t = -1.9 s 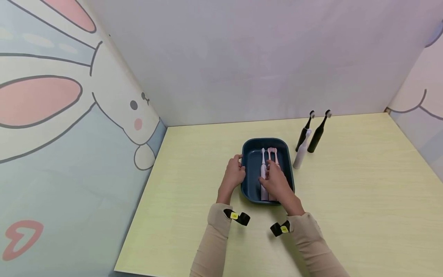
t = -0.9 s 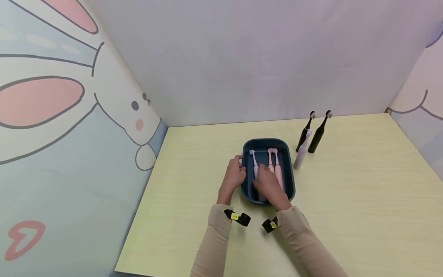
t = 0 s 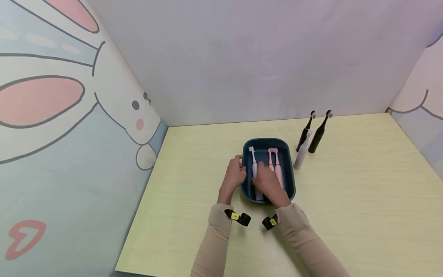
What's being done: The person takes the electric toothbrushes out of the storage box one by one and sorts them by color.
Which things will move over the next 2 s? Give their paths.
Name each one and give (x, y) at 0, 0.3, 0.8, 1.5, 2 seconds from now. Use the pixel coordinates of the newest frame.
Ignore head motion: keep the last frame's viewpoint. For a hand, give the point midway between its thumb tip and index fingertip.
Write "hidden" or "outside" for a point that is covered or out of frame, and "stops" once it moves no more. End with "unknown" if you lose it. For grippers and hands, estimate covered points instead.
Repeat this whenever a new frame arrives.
pale lavender electric toothbrush: (255, 173) (257, 170) (258, 166) (267, 160) (280, 157)
right hand: (257, 173) (258, 169) (259, 165) (269, 161) (282, 160)

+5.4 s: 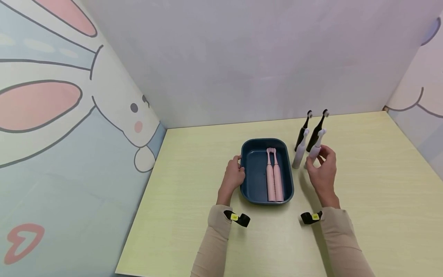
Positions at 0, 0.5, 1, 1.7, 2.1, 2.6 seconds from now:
right hand: (319, 152) (328, 153) (313, 159) (281, 166) (272, 168) unknown

